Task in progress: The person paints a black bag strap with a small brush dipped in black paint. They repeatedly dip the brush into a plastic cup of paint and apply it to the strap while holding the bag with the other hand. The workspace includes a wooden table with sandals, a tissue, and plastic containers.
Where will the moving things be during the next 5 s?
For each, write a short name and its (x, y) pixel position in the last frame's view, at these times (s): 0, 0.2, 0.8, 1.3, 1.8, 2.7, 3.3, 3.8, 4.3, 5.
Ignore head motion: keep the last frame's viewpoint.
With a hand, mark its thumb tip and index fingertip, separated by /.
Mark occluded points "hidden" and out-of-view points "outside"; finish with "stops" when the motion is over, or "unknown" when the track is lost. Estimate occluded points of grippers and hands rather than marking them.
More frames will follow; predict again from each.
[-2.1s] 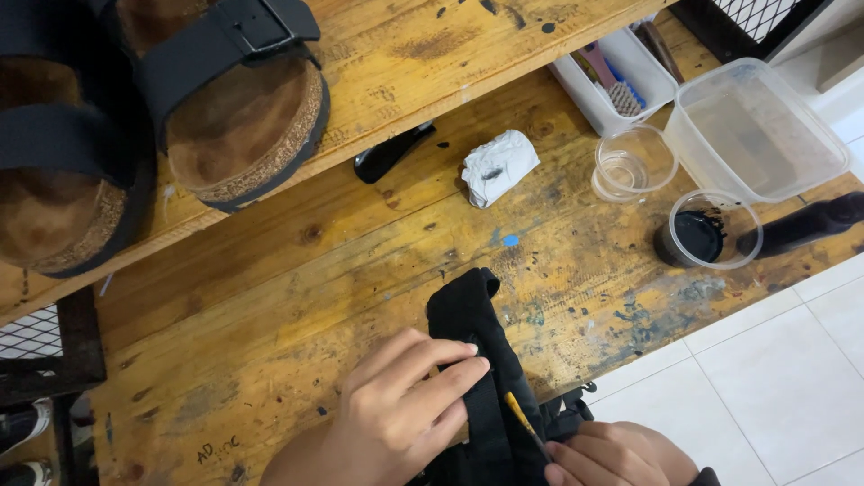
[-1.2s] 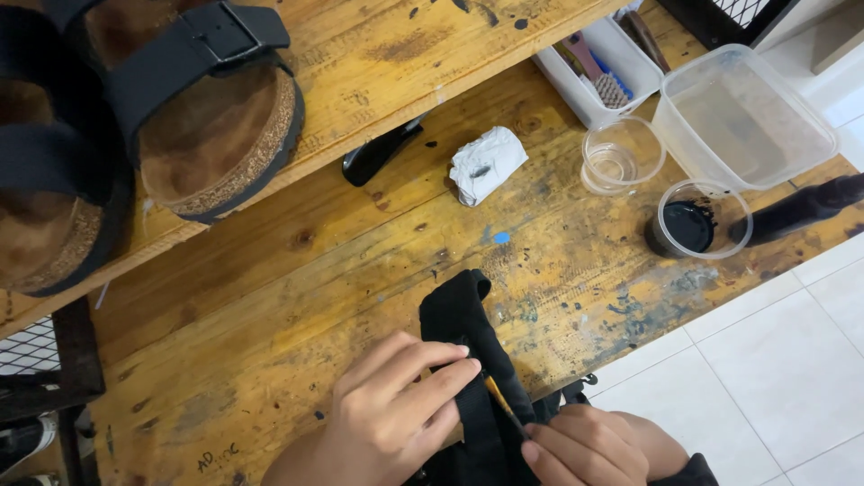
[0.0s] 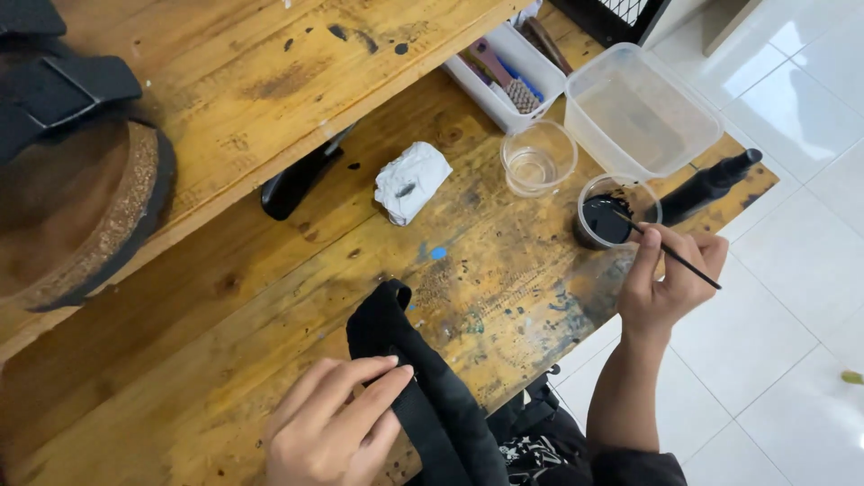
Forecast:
small paintbrush: (667, 250) (654, 237) (665, 245) (504, 447) (494, 451) (481, 441) (473, 443) (471, 436) (563, 340) (661, 237)
black bag with padded strap: (435, 402) (434, 399) (420, 403) (416, 414) (412, 420) (411, 423) (419, 426) (419, 420) (419, 411) (432, 404)
left hand: (360, 378)/(408, 377) (363, 376)/(409, 372) (368, 385)/(399, 376) (368, 399)/(399, 395) (381, 404)/(401, 399) (381, 408)/(400, 402) (385, 411)/(406, 405) (379, 407)/(405, 401) (363, 392)/(395, 388) (361, 376)/(408, 375)
right hand: (660, 227)/(637, 227) (646, 218)/(631, 222) (657, 226)/(642, 226) (527, 467)/(523, 458) (506, 465)/(503, 459) (505, 471)/(496, 457) outside/(483, 457) outside/(485, 451) (627, 358)/(621, 407) (655, 216)/(637, 219)

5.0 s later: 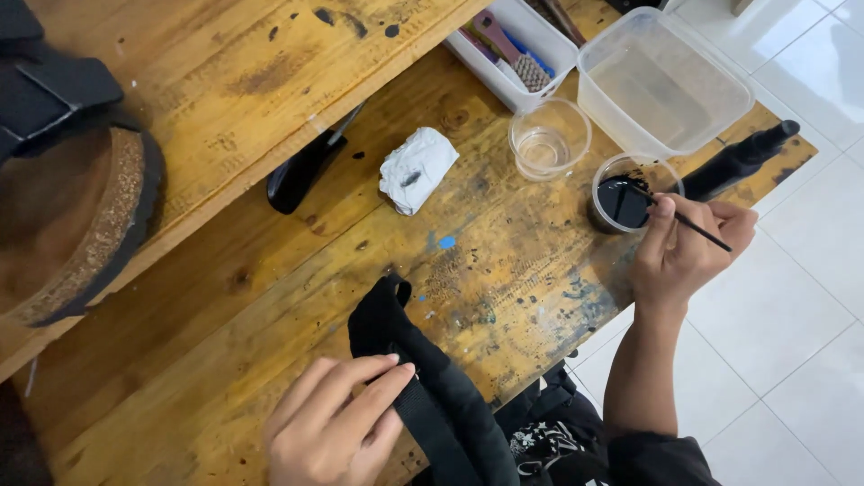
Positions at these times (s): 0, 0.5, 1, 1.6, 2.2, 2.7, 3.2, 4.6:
small paintbrush: (682, 219) (679, 217) (595, 316) (486, 442) (485, 455) (484, 451) (463, 452) (470, 451)
black bag with padded strap: (437, 402) (436, 397) (420, 403) (419, 410) (421, 412) (423, 410) stops
left hand: (364, 375)/(412, 373) (362, 382)/(411, 375) (372, 389)/(399, 383) (365, 398)/(401, 390) (365, 400)/(402, 391) (366, 391)/(399, 386) (369, 392)/(402, 388) (373, 380)/(400, 381)
right hand: (676, 197)/(656, 200) (675, 197)/(656, 197) (595, 430)/(586, 432) (505, 447)/(497, 454) (514, 470)/(501, 467) (491, 472)/(490, 466) outside/(472, 470) (481, 470)/(480, 470)

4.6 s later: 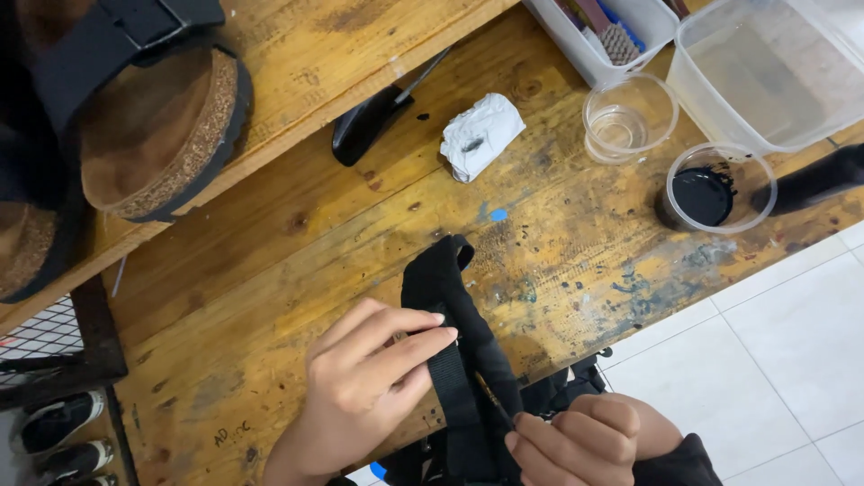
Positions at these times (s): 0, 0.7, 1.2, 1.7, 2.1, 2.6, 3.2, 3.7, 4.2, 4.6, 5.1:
small paintbrush: (506, 418) (512, 409) (513, 399) (515, 399) (504, 392) (819, 307) (800, 240) (758, 213) (790, 255) (544, 420) (517, 413)
black bag with padded strap: (474, 364) (477, 378) (475, 376) (476, 381) (476, 384) (472, 370) (476, 359) (475, 358) (466, 361) (467, 375) (467, 379)
left hand: (423, 331)/(451, 335) (419, 327)/(450, 332) (423, 325)/(449, 326) (422, 328)/(447, 328) (426, 331)/(450, 329) (413, 311)/(439, 306) (408, 302)/(435, 297) (407, 303)/(433, 298) (408, 307)/(431, 303) (413, 326)/(437, 323) (414, 332)/(439, 332)
right hand: (516, 437)/(513, 438) (527, 454)/(514, 426) (529, 439)/(515, 413) (534, 448)/(521, 415) (528, 438)/(512, 405) (854, 310)/(806, 290) (793, 210)/(771, 218) (757, 184)/(742, 193) (787, 230)/(765, 230) (559, 452)/(563, 443) (528, 460)/(522, 429)

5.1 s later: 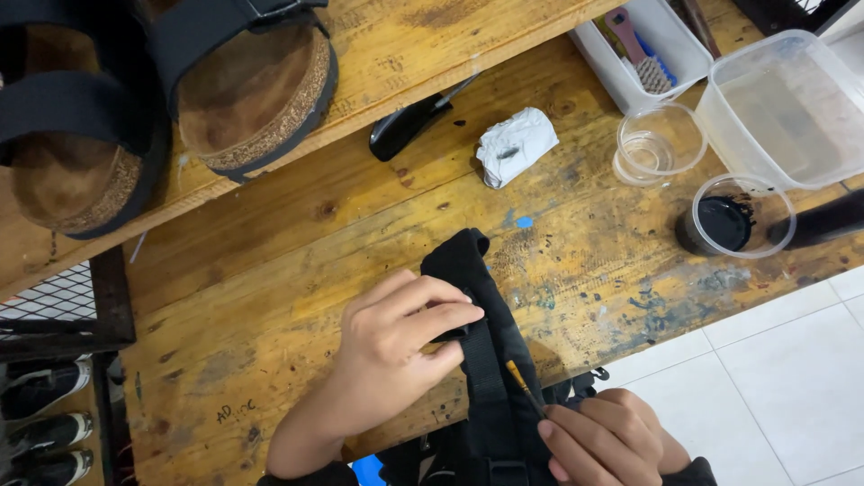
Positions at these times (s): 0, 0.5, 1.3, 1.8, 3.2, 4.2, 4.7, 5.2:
small paintbrush: (539, 409) (540, 418) (528, 401) (527, 399) (522, 407) (542, 391) (578, 426) (837, 412)
left hand: (451, 318)/(478, 319) (454, 318)/(480, 319) (448, 318)/(480, 321) (450, 319)/(480, 319) (458, 320)/(485, 326) (456, 306)/(482, 309) (451, 296)/(477, 299) (466, 300)/(489, 306)
right hand: (549, 454)/(542, 425) (554, 456)/(546, 433) (539, 447)/(528, 413) (540, 439)/(530, 409) (522, 460)/(519, 423) (550, 440)/(540, 400) (551, 413)/(531, 378) (842, 371)/(787, 361)

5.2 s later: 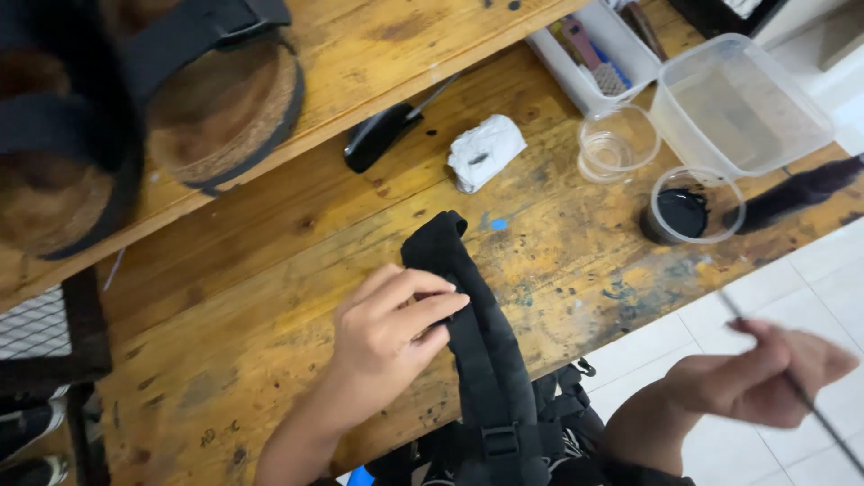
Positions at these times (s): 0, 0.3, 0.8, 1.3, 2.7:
small paintbrush: (790, 379) (779, 291) (729, 239) (723, 239) (563, 416)
black bag with padded strap: (486, 348) (507, 339) (510, 328) (502, 330) (473, 362)
left hand: (441, 301)/(463, 304) (458, 286)/(485, 298) (456, 280)/(486, 288) (452, 286)/(478, 291) (447, 326)/(429, 341)
right hand: (790, 340)/(743, 336) (776, 260)/(746, 259) (724, 212)/(708, 220) (726, 213)/(706, 219) (568, 397)/(587, 427)

